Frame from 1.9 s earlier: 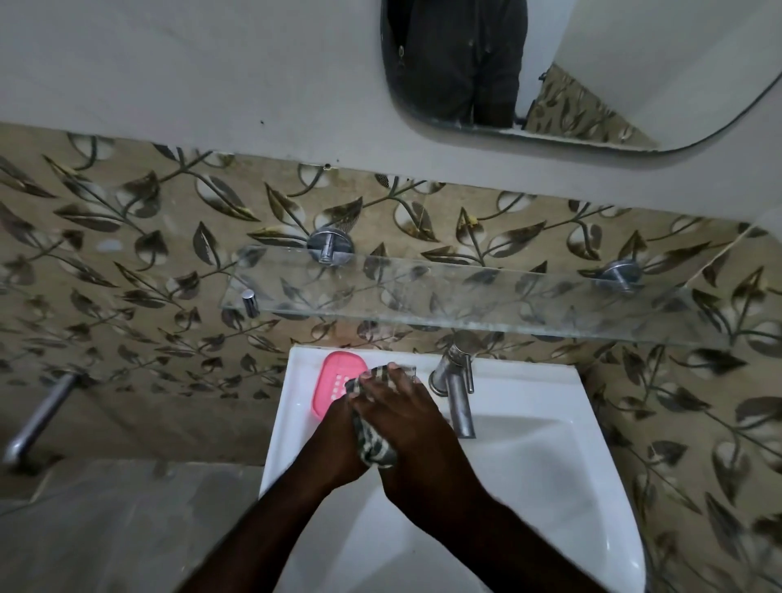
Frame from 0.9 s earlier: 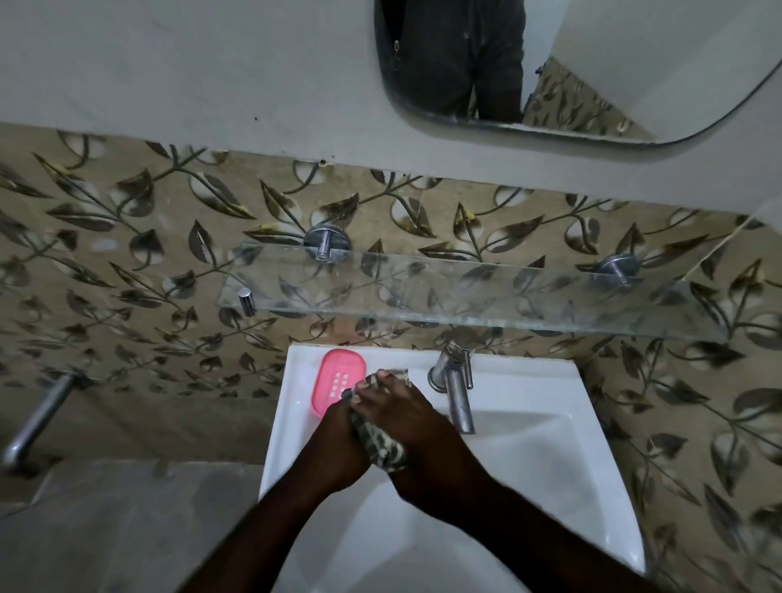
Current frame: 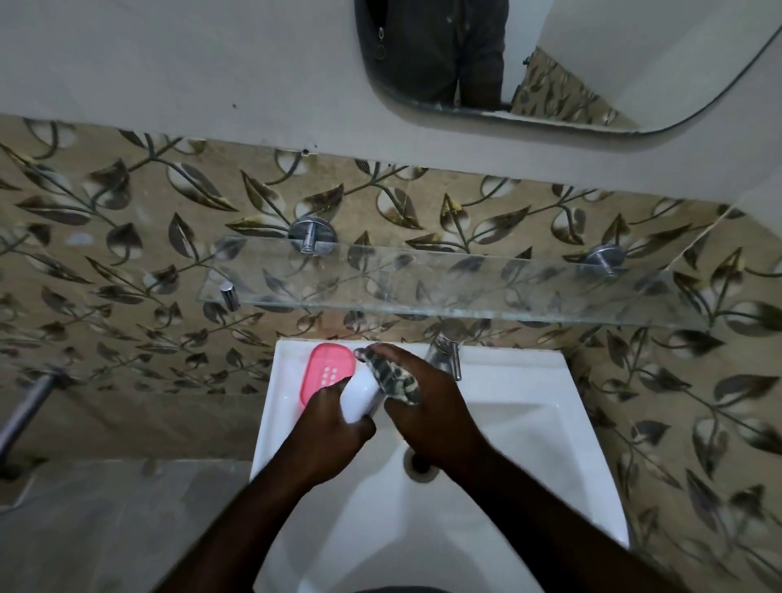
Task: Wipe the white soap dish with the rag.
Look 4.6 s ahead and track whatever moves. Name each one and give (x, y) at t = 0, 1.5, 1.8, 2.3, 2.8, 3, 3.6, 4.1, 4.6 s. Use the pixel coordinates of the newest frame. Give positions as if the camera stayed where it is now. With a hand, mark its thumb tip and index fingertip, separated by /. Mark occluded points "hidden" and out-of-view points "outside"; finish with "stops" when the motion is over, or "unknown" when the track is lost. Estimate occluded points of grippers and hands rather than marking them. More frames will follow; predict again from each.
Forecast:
white soap dish: (364, 390) (374, 396) (379, 406) (370, 405) (376, 401) (376, 395) (371, 397) (366, 394) (375, 394)
checkered rag: (392, 377) (421, 413) (425, 391) (392, 393) (364, 432) (408, 379) (358, 443) (388, 397) (420, 374)
left hand: (367, 420)/(380, 393) (396, 415)/(383, 376) (385, 411)/(383, 381) (391, 427)/(395, 413) (378, 405)/(401, 397) (382, 421)/(381, 415) (362, 415)/(379, 402) (367, 419)/(379, 420) (373, 425)/(381, 425)
right hand: (387, 394)/(367, 347) (388, 406)/(375, 384) (404, 417)/(397, 379) (382, 411)/(378, 358) (372, 443)/(351, 389) (407, 393)/(397, 350) (373, 448)/(337, 397) (392, 408)/(368, 360) (417, 397)/(390, 343)

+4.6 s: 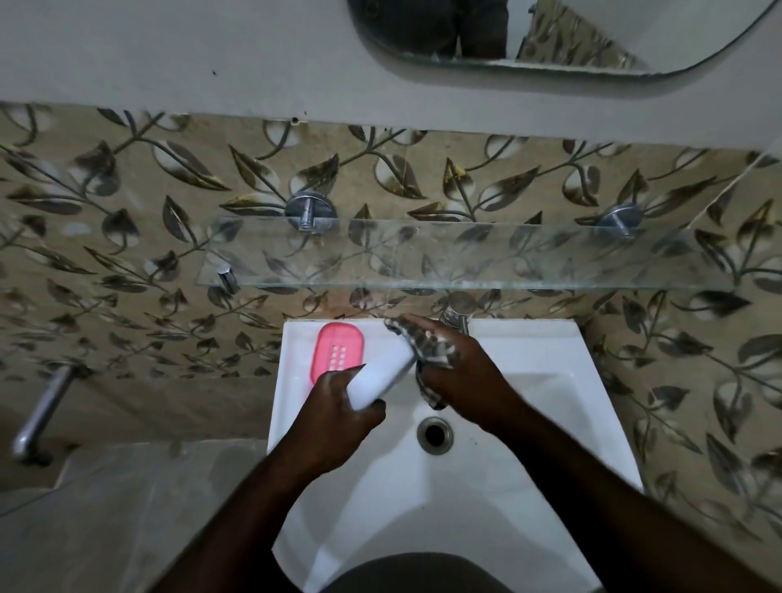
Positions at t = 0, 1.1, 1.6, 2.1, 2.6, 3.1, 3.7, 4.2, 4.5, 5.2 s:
white soap dish: (382, 372) (381, 368) (375, 363) (378, 358) (376, 360) (367, 351) (386, 370) (381, 356) (378, 357) (366, 357)
checkered rag: (428, 350) (408, 349) (392, 361) (371, 382) (403, 343) (419, 371) (418, 349) (366, 385) (417, 333) (425, 360)
left hand: (382, 402)/(389, 403) (397, 387)/(388, 379) (391, 382)/(393, 378) (379, 376)/(380, 379) (393, 381)/(388, 386) (390, 367)/(375, 328) (404, 390)/(402, 377) (369, 373)/(377, 381) (385, 385)/(375, 384) (366, 360)/(370, 330)
right hand: (426, 373)/(396, 320) (419, 364)/(384, 320) (404, 375)/(378, 327) (390, 387)/(354, 344) (410, 356)/(384, 306) (390, 373)/(381, 337) (420, 357)/(399, 326) (380, 390)/(350, 346) (417, 345)/(408, 301) (396, 347)/(390, 332)

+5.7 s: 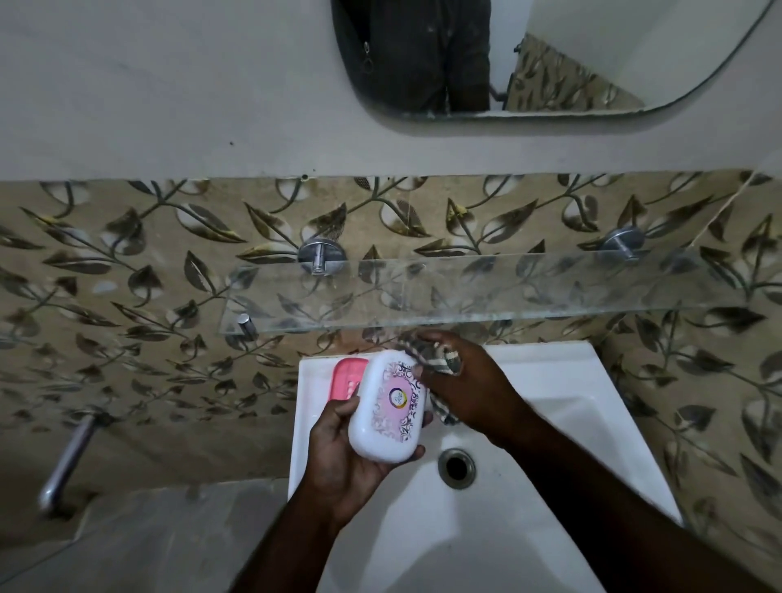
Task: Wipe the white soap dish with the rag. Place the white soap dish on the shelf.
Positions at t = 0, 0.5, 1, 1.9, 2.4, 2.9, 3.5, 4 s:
white soap dish: (390, 406) (389, 385) (393, 394) (389, 400) (382, 414) (385, 416) (384, 406) (397, 384)
checkered rag: (436, 364) (372, 438) (378, 427) (368, 440) (379, 421) (402, 411) (419, 380) (435, 406)
left hand: (367, 400)/(409, 387) (367, 370)/(409, 378) (370, 387)/(406, 391) (369, 397)/(401, 384) (368, 400)/(405, 392) (372, 392)/(409, 378) (347, 381)/(389, 362) (382, 366)/(417, 356)
right hand: (414, 368)/(413, 337) (380, 452)/(363, 419) (370, 440)/(369, 416) (361, 455)/(356, 415) (359, 424)/(370, 392) (374, 394)/(386, 371) (395, 351)/(414, 346) (404, 358)/(413, 360)

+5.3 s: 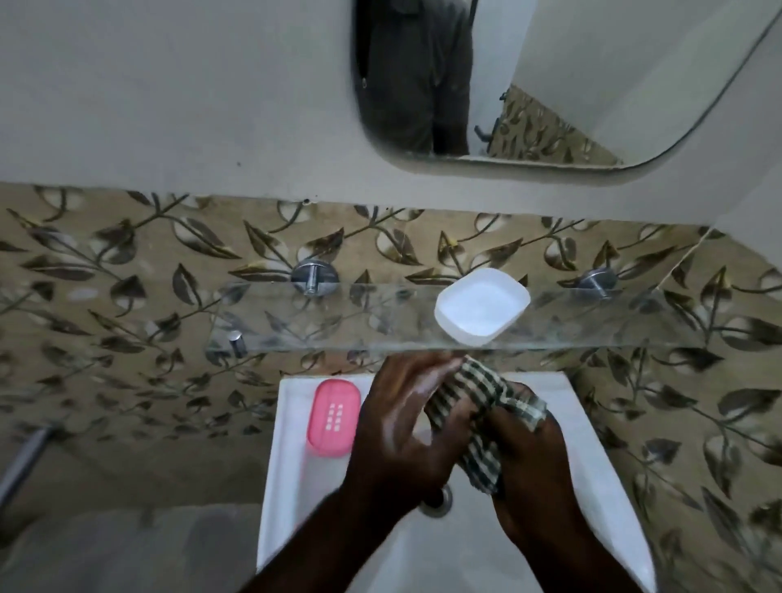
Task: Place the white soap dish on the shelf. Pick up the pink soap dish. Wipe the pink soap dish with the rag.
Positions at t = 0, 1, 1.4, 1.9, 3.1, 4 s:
pink slotted soap dish: (334, 417) (337, 420) (369, 426) (365, 433) (373, 434) (372, 425)
checkered rag: (480, 415) (407, 462) (415, 469) (421, 468) (397, 414) (391, 414)
left hand: (460, 393)/(452, 358) (314, 412)/(314, 417) (337, 427)/(340, 420) (333, 394)/(358, 407) (345, 389)/(393, 386) (357, 389)/(394, 384)
right hand: (475, 409)/(466, 408) (395, 449)/(412, 461) (391, 438)/(396, 450) (392, 446)/(396, 442) (390, 400)/(386, 380) (373, 390)/(366, 380)

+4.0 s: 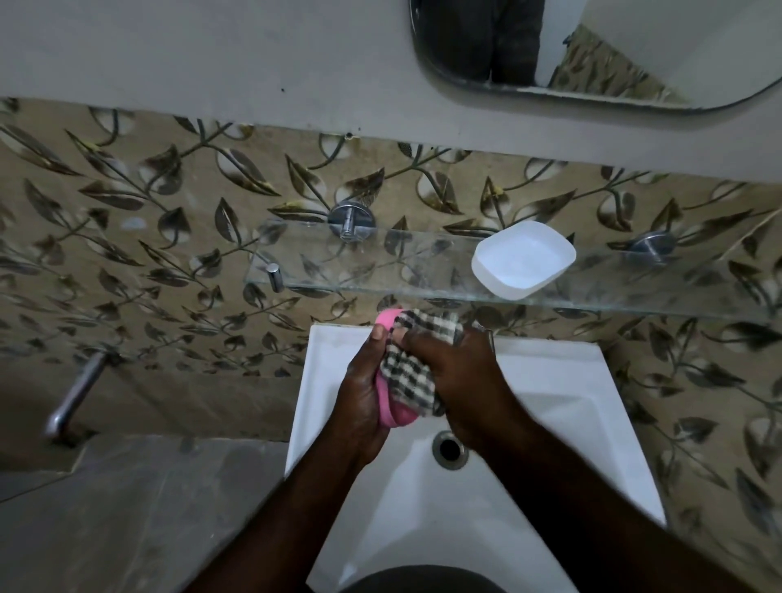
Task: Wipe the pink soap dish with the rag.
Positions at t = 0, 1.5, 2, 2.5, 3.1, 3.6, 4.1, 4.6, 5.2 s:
checkered rag: (418, 359) (428, 375) (419, 358) (411, 409) (408, 421) (414, 412) (427, 409) (425, 419) (419, 417)
left hand: (385, 334)/(422, 335) (398, 331)/(440, 340) (391, 324)/(433, 329) (378, 323)/(419, 340) (368, 315)/(409, 331) (368, 315)/(411, 331) (363, 325)/(408, 340) (383, 326)/(422, 341) (377, 315)/(415, 334)
right hand: (402, 335)/(396, 325) (406, 350)/(401, 342) (405, 332)/(400, 324) (380, 393)/(382, 392) (405, 425)/(393, 413) (405, 414)/(399, 404) (406, 421)/(412, 408) (408, 432)/(391, 413) (417, 417)/(399, 400)

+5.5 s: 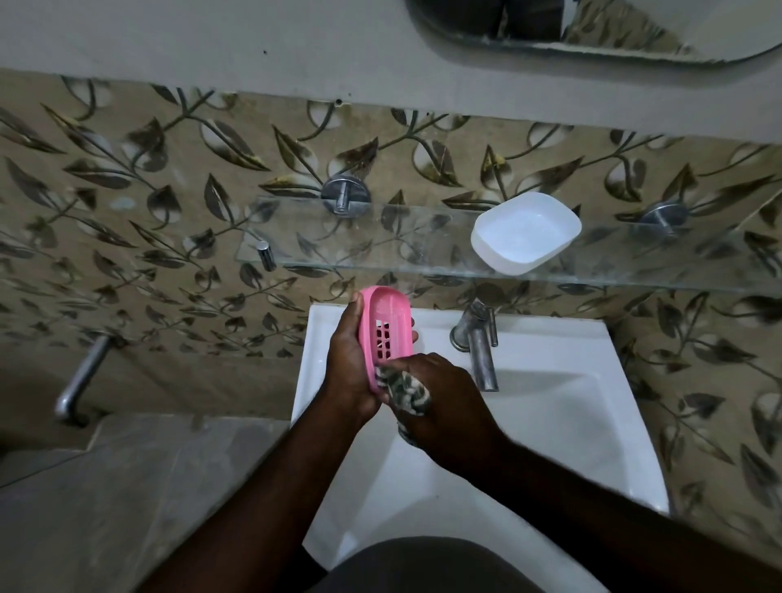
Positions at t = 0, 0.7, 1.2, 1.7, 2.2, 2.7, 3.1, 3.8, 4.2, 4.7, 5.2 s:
pink slotted soap dish: (386, 340) (388, 352) (391, 358) (384, 339) (388, 339) (393, 345) (386, 344) (395, 343) (383, 336) (389, 341) (382, 336)
checkered rag: (404, 390) (413, 407) (402, 394) (395, 391) (419, 377) (416, 379) (410, 377) (424, 379) (416, 373) (415, 371) (418, 382)
left hand: (362, 297)/(404, 315) (389, 304)/(415, 328) (380, 336)/(396, 319) (362, 314)/(399, 310) (372, 308)/(399, 306) (381, 315)/(400, 313) (371, 315)/(395, 315) (381, 310)/(401, 309) (360, 303)/(384, 302) (374, 311)/(398, 316) (359, 294)/(391, 309)
right hand: (387, 397)/(378, 374) (406, 415)/(393, 392) (382, 407)/(375, 375) (381, 392)/(371, 364) (415, 377)/(406, 364) (401, 387)/(399, 375) (392, 386)/(393, 371) (422, 381)/(417, 368) (412, 375)/(410, 361) (400, 381)/(395, 366) (416, 381)/(411, 370)

